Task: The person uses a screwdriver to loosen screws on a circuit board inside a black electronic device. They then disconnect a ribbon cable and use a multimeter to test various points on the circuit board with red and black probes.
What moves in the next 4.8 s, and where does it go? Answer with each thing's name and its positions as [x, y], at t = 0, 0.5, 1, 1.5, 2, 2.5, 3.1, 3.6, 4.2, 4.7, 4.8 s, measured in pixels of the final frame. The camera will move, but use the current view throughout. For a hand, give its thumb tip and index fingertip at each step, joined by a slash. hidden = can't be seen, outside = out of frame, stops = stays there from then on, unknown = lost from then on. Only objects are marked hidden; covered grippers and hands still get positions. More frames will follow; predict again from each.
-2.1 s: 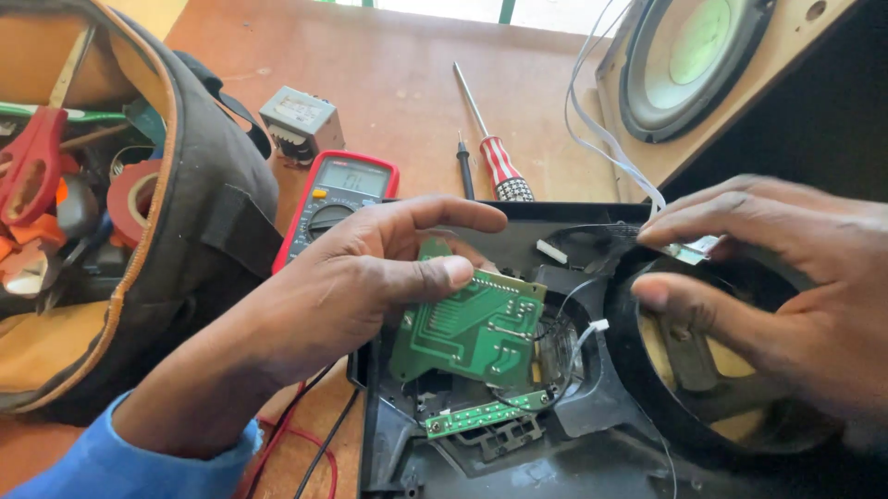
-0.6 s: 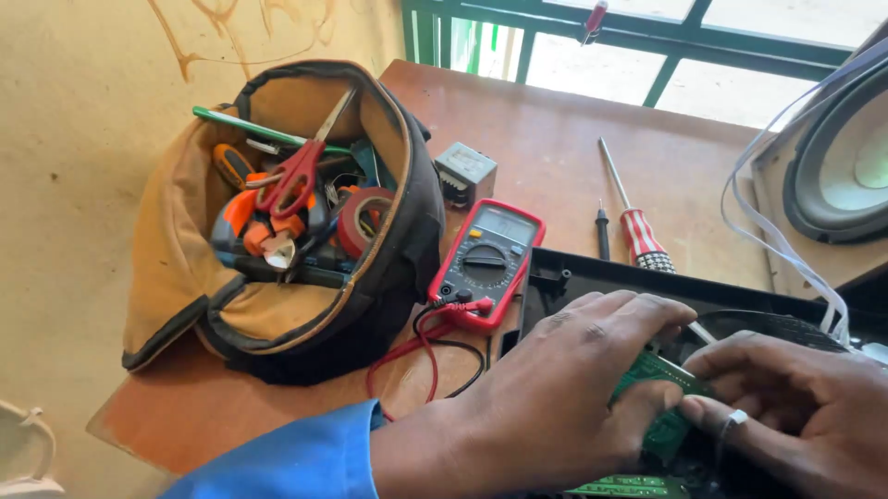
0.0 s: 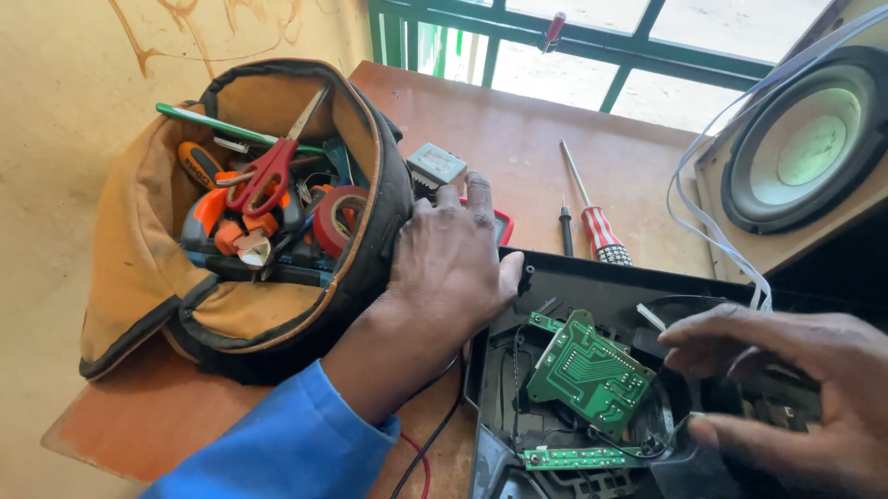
red multimeter: [497, 229] [479, 265] [472, 273] [479, 245] [515, 181] [513, 186] [515, 189] [499, 170] [516, 175] [511, 185] [506, 185]
left hand: [524, 259]/[476, 177] [516, 225]/[473, 203] [527, 231]/[469, 207] [533, 202]/[471, 187] [528, 117]/[505, 80] [519, 101]/[538, 148] [519, 106]/[533, 148] [495, 89]/[532, 104] [560, 154]/[510, 90] [494, 170]/[473, 100] [468, 229]/[483, 143]
right hand: [680, 416]/[653, 341] [611, 268]/[551, 243] [635, 280]/[570, 259] [607, 286]/[566, 274] [516, 232]/[525, 195] [514, 264]/[530, 197] [508, 260]/[531, 219] [537, 229]/[536, 201] [533, 185]/[542, 187] [518, 189]/[509, 163] [523, 199]/[513, 186]

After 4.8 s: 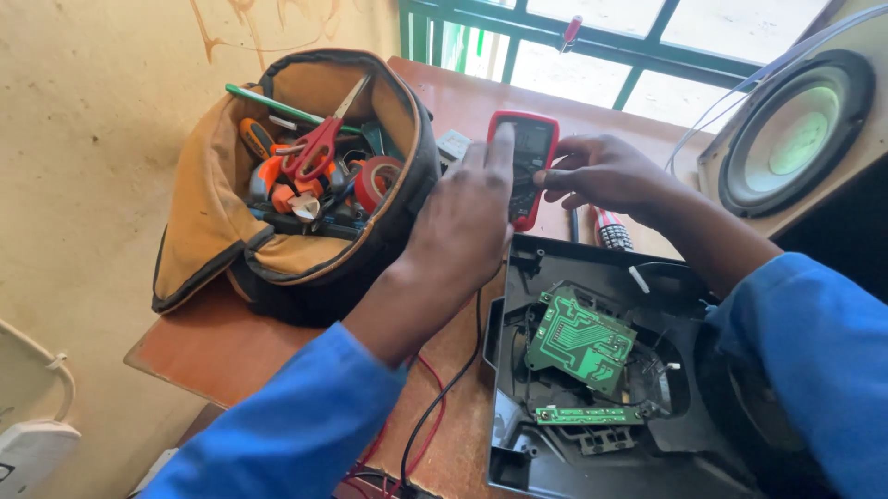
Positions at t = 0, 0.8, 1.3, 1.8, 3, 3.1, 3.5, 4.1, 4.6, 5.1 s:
red test probe: [441, 272] [426, 274] hidden [506, 129] [585, 307] [581, 307] [590, 328] stops
black test probe: [574, 225] [596, 160] [769, 58] outside [622, 385] [644, 373] [729, 356] [695, 386] [688, 389] [690, 393]
left hand: [488, 204]/[505, 129] [410, 308]/[418, 298] [419, 362]/[456, 211] [507, 239]/[512, 117] [620, 321]/[625, 306] [610, 317]/[627, 302] [622, 336]/[632, 320] [619, 339]/[630, 329] stops
right hand: [538, 178]/[529, 170] [571, 177]/[572, 182] [767, 99]/[694, 76] outside [646, 439]/[631, 434] [681, 422]/[661, 422] [721, 375]/[716, 334] [681, 397]/[681, 360] [676, 402]/[674, 359] [670, 407]/[667, 366]

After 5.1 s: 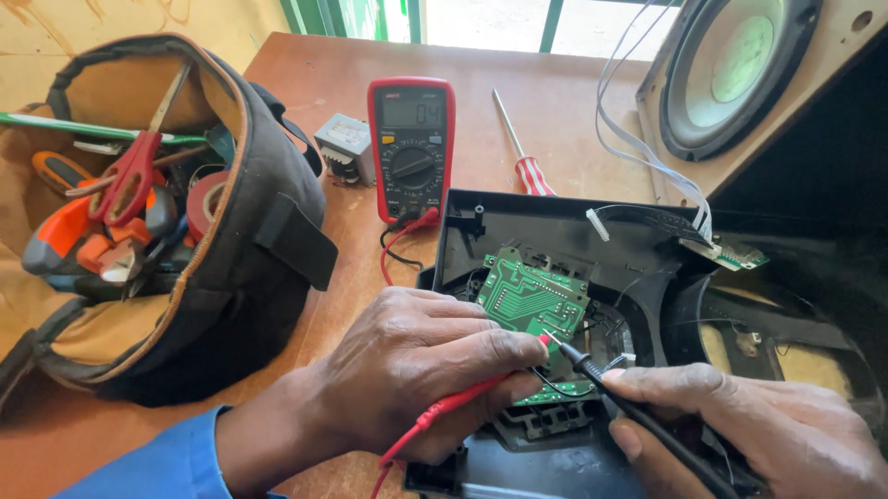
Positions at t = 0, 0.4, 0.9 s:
large green circuit board: [533, 302] [533, 302] [548, 312]
red test probe: [486, 385] [464, 347] [452, 313]
black test probe: [638, 413] [698, 324] [598, 282]
left hand: [531, 386]/[541, 361] [516, 349]/[517, 335] [502, 312]/[502, 311]
right hand: [619, 430]/[610, 377] [704, 343]/[649, 273] [556, 379]/[560, 295]

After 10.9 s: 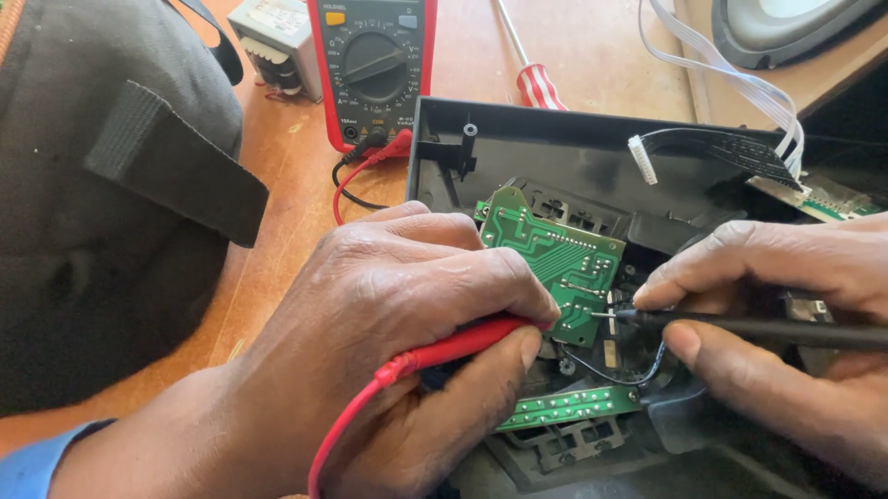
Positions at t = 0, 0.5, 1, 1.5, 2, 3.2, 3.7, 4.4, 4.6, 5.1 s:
large green circuit board: [552, 269] [552, 269] [549, 300] [582, 267] [559, 288] [578, 266] [579, 276] [621, 285] [601, 313] [601, 314]
red test probe: [465, 342] [455, 357] [408, 317] [355, 261] [392, 305] [417, 256] [446, 293] [397, 400] hidden hidden
black test probe: hidden [736, 251] [620, 251] [731, 240] [725, 293] [737, 235] [740, 239] [738, 188] [741, 245] [726, 255]
left hand: [544, 328]/[544, 342] [530, 345]/[545, 334] [492, 300]/[505, 289] [439, 252]/[466, 190] [483, 280]/[500, 227] [399, 229]/[428, 218] [412, 276]/[445, 265] [468, 481]/[449, 441] [488, 438]/[466, 423] [496, 377]/[455, 427]

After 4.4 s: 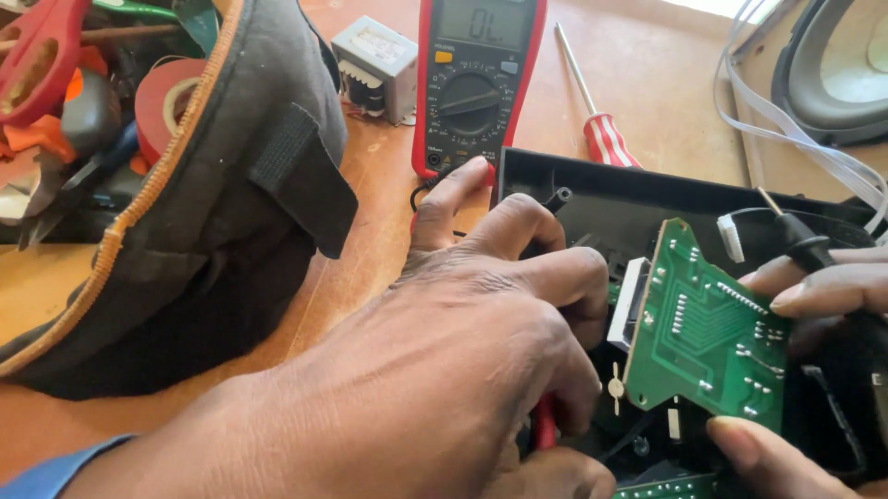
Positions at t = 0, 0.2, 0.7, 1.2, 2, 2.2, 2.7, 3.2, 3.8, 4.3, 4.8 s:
large green circuit board: [705, 333] [691, 357] [678, 356] [657, 336] [655, 317] [676, 292] [691, 278] [696, 275] [803, 349] [726, 330] [753, 347]
red test probe: [545, 420] hidden hidden hidden hidden hidden hidden [506, 405] stops
black test probe: [812, 256] [816, 309] [792, 315] [770, 306] [775, 301] [800, 289] [821, 288] [838, 289] outside [872, 301] outside
left hand: outside/[553, 461] [594, 463]/[558, 446] [585, 406]/[543, 449] [579, 395]/[551, 414] [568, 391]/[541, 378] [566, 422]/[560, 401] [547, 485]/[583, 409] [545, 498]/[585, 418] [724, 398]/[637, 379] [640, 349]/[656, 265] [619, 336]/[638, 282]
right hand: [713, 427]/[781, 301] [691, 433]/[769, 318] [684, 443]/[737, 315] [670, 400]/[721, 298] [678, 398]/[722, 284] [695, 373]/[744, 269] [710, 353]/[753, 259] [703, 358]/[757, 257] [716, 426]/[840, 278] [692, 423]/[801, 265] [854, 258]/[826, 197]

